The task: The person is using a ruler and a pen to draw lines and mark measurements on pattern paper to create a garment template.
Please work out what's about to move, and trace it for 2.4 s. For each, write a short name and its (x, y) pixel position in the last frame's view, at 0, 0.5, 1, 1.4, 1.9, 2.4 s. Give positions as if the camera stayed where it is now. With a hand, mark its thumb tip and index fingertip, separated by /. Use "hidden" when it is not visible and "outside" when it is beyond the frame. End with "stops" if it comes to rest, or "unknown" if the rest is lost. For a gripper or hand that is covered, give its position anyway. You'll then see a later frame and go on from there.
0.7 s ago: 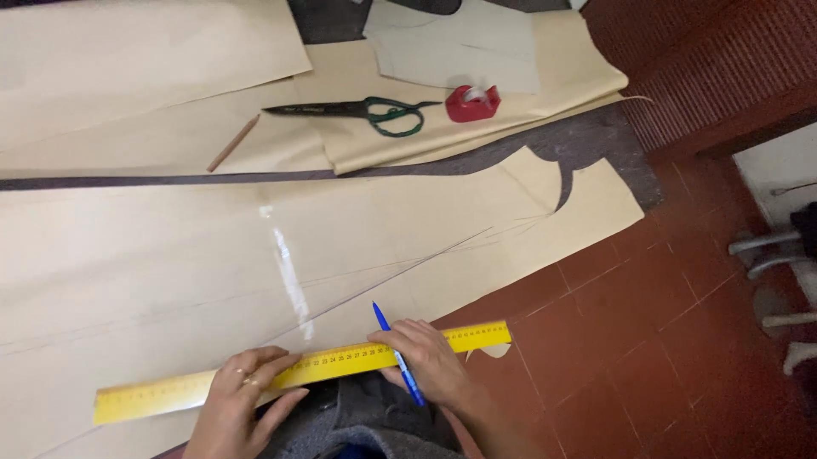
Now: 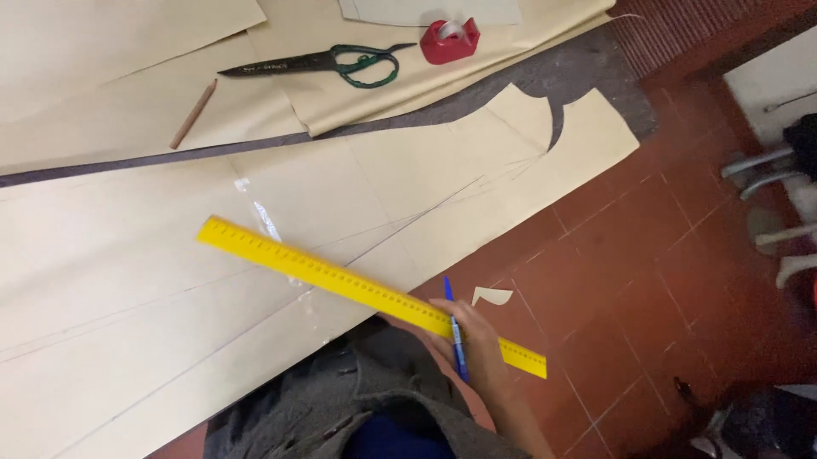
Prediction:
yellow ruler: (373, 296) (458, 214) (540, 161) (538, 158) (520, 145) (445, 156)
blue pen: (456, 330) (527, 241) (585, 167) (582, 159) (565, 138) (485, 133)
right hand: (423, 333)/(429, 300) (500, 245)/(504, 220) (563, 179)/(564, 153) (562, 172)/(559, 149) (545, 153)/(543, 130) (484, 141)/(470, 117)

